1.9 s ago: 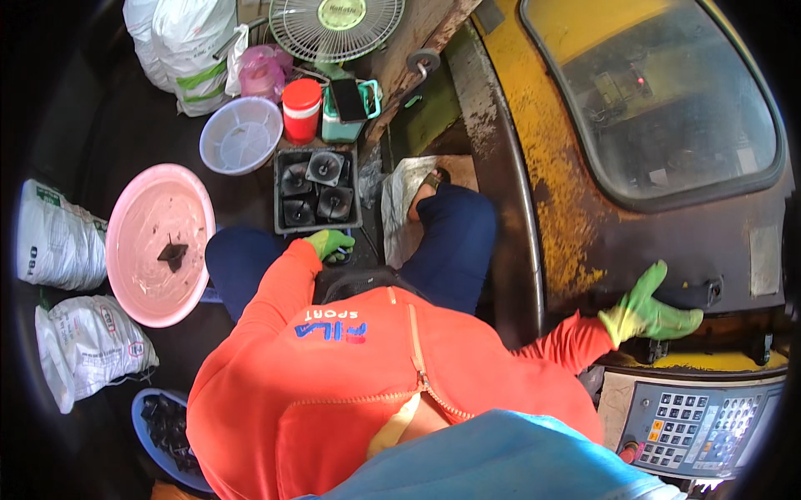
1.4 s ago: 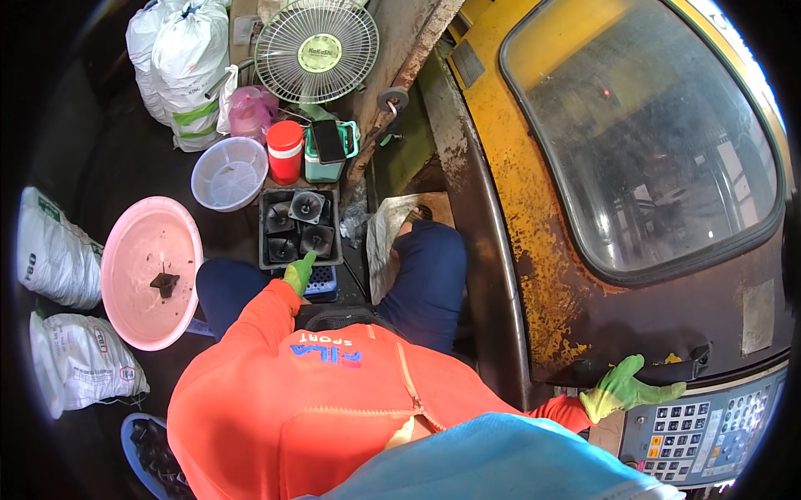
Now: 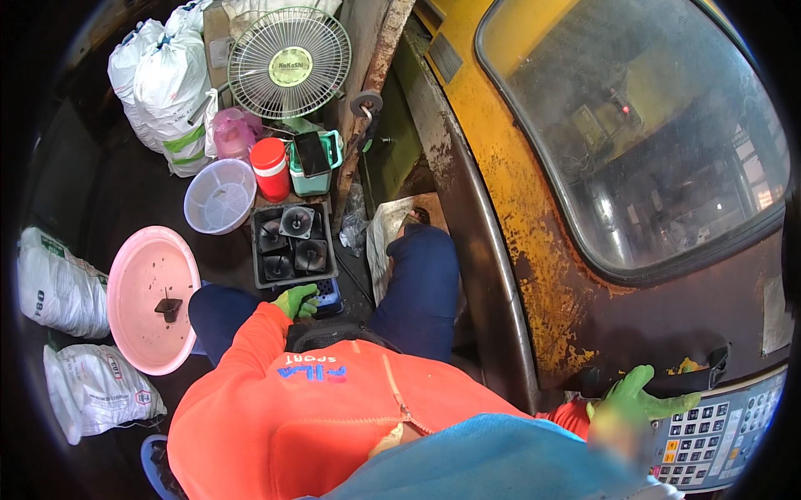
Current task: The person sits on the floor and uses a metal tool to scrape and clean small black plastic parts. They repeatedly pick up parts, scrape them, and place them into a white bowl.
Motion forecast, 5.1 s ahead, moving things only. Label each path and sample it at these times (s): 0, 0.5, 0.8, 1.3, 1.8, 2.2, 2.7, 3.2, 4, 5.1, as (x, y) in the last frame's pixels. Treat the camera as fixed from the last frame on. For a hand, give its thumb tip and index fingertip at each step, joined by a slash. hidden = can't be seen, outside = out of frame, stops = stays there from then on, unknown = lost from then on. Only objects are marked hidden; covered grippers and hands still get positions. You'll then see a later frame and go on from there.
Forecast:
bent metal scraping rod: hidden hidden hidden hidden hidden hidden hidden hidden (328, 200) (308, 232)
black plastic horn-shaped part: (297, 221) (297, 221) (297, 221) (297, 221) (297, 221) (297, 221) (297, 221) (297, 221) (297, 221) (282, 238)
left hand: (312, 287)/(315, 295) (312, 287)/(315, 295) (313, 286)/(314, 294) (313, 287)/(315, 294) (316, 287)/(317, 295) (263, 208)/(276, 199) (241, 218)/(252, 220) (243, 224)/(251, 226) (251, 244)/(249, 238) (266, 242)/(273, 237)
right hand: (654, 355)/(700, 388) (652, 357)/(702, 390) (651, 357)/(702, 390) (649, 350)/(694, 370) (644, 338)/(681, 346) (659, 332)/(686, 335) (457, 195)/(454, 180) (358, 139)/(364, 141) (329, 214)/(328, 218) (296, 237)/(295, 234)

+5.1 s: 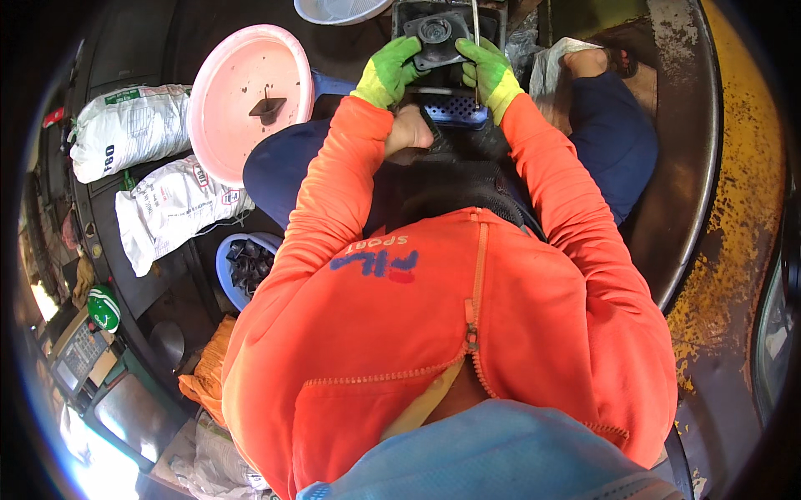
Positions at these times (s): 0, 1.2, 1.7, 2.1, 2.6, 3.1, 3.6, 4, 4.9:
bent metal scraping rod: (477, 40) (434, 68) (412, 67) (426, 79) (414, 70) (422, 78) (431, 88) (428, 85) (429, 80)
black plastic horn-shaped part: (437, 37) (410, 73) (412, 75) stops
left hand: (414, 39)/(423, 34) (421, 81)/(408, 62) (425, 84)/(412, 70) (426, 83)/(413, 69) (425, 86)/(409, 65) (423, 80)/(411, 66) (425, 88)/(413, 67) (420, 83)/(407, 62) (426, 84)/(412, 64)
right hand: (459, 42)/(458, 37) (443, 86)/(439, 91) (433, 98)/(432, 97) (439, 93)/(445, 101) (434, 96)/(427, 92) (435, 88)/(435, 90) (439, 93)/(440, 101) (439, 97)/(440, 96) (442, 95)/(444, 104)

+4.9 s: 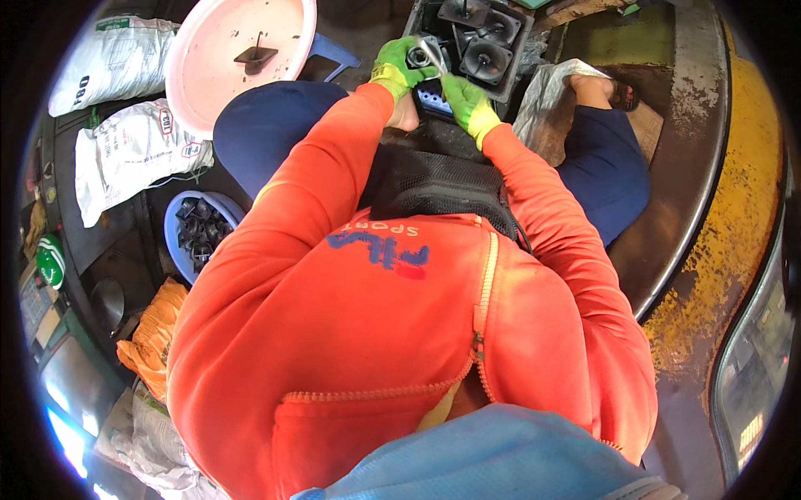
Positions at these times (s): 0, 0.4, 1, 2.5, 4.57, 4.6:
bent metal scraping rod: (438, 64) (443, 52) (501, 60) (548, 78) (513, 91) (510, 90)
black plastic horn-shaped part: (422, 57) (421, 57) (461, 23) (463, 33) (471, 41) (476, 42)
left hand: (430, 68)/(421, 45) (430, 71)/(422, 52) (491, 35)/(483, 14) (499, 36)/(491, 13) (512, 62)/(516, 38) (515, 67)/(520, 43)
right hand: (448, 82)/(444, 92) (455, 74)/(448, 83) (518, 105)/(519, 81) (535, 123)/(533, 99) (525, 134)/(528, 116) (522, 134)/(527, 115)

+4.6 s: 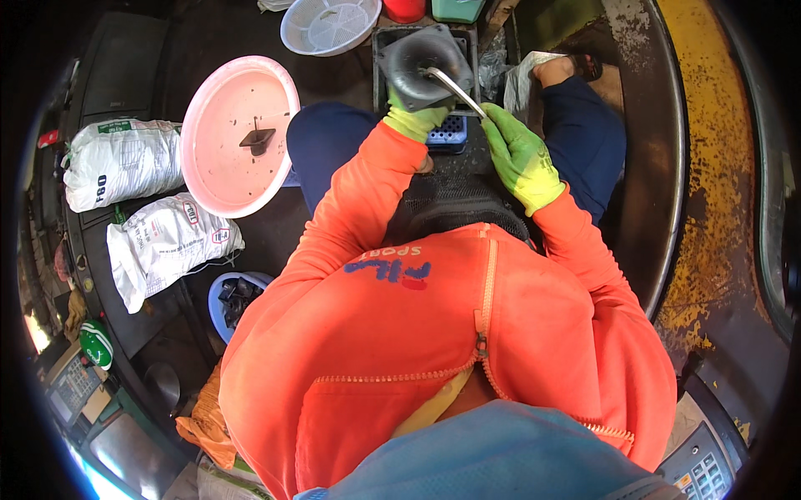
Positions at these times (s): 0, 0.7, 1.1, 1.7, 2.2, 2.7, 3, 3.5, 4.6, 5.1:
bent metal scraping rod: (463, 95) (494, 69) (487, 72) (495, 67) (498, 72) (489, 69) (509, 56) (469, 44) (455, 73) (446, 70)
black plastic horn-shaped part: (423, 67) (429, 67) (425, 67) (337, 14) (326, 7) stops
black plastic horn-shaped part: hidden hidden hidden (414, 41) (414, 41) (416, 41) (430, 28) (437, 65) (432, 61) (427, 61)
left hand: (462, 75)/(457, 53) (451, 69)/(439, 46) (455, 71)/(440, 47) (339, 26)/(328, 19) (358, 32)/(357, 23) (429, 60)/(421, 55) (406, 34)/(411, 28) (456, 83)/(438, 44) (446, 71)/(429, 53) (446, 66)/(429, 54)
right hand: (486, 128)/(486, 111) (507, 113)/(500, 95) (493, 117)/(482, 104) (507, 95)/(486, 93) (505, 97)/(489, 95) (500, 97)/(485, 93) (496, 67)/(495, 68) (464, 65)/(460, 67) (462, 90)/(464, 98) (458, 92)/(461, 99)

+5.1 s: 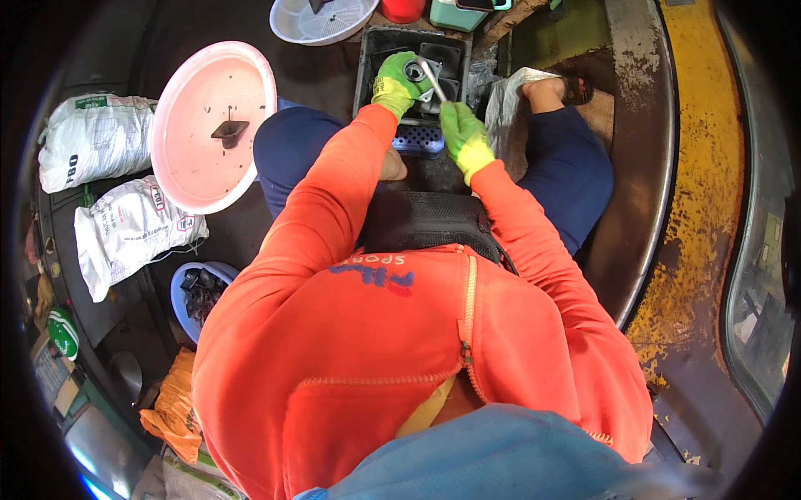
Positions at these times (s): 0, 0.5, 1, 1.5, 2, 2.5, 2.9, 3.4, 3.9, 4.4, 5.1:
bent metal scraping rod: (436, 85) (464, 75) (449, 95) (471, 86) (452, 103) (461, 99) (471, 99) (558, 118) (444, 112) (529, 109) (480, 105)
black plastic horn-shaped part: (417, 72) (408, 57) (421, 68) (424, 71) (430, 79) (425, 76) (430, 67) (425, 85) (427, 85) (421, 78) (421, 87)
left hand: (435, 79)/(419, 63) (440, 68)/(431, 44) (446, 76)/(446, 57) (457, 87)/(452, 53) (448, 78)/(449, 65) (462, 90)/(463, 68) (433, 68)/(445, 54) (444, 73)/(449, 61) (452, 90)/(444, 57) (456, 94)/(451, 64) (448, 102)/(449, 72)
right hand: (445, 109)/(446, 117) (476, 126)/(475, 100) (469, 133)/(465, 120) (480, 131)/(476, 115) (468, 136)/(469, 128) (474, 136)/(464, 132) (485, 145)/(482, 133) (516, 160)/(510, 141) (459, 148)/(451, 144) (504, 154)/(498, 135) (487, 157)/(483, 141)

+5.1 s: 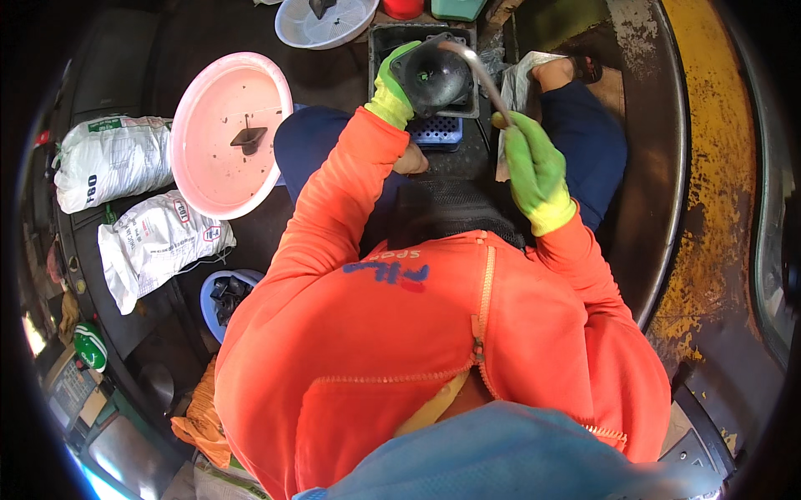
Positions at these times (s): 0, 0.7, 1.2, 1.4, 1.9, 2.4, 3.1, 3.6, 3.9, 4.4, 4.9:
bent metal scraping rod: (489, 85) (504, 83) (465, 98) (471, 94) (508, 72) (508, 73) (501, 79) (470, 66) (461, 82) (461, 85) (460, 78)
black plastic horn-shaped part: (431, 75) (430, 73) (437, 79) (425, 73) (330, 14) (323, 24) stops
black plastic horn-shaped part: hidden hidden hidden hidden (449, 82) (449, 82) (451, 86) (443, 74) (430, 62) (433, 67) (435, 67)
left hand: (459, 87)/(456, 58) (461, 83)/(461, 58) (465, 75)/(464, 66) (455, 66)/(455, 63) (316, 13)/(323, 16) (354, 40)/(345, 28) (456, 83)/(445, 80) (460, 92)/(449, 52) (447, 71)/(424, 46) (452, 77)/(437, 61) (456, 78)/(439, 60)
right hand: (503, 135)/(497, 121) (503, 129)/(499, 112) (486, 133)/(470, 134) (487, 130)/(473, 126) (514, 103)/(493, 102) (513, 102)/(494, 96) (494, 88)/(482, 95) (476, 79)/(470, 80) (475, 112)/(472, 117) (473, 104)/(473, 114) (471, 104)/(474, 112)

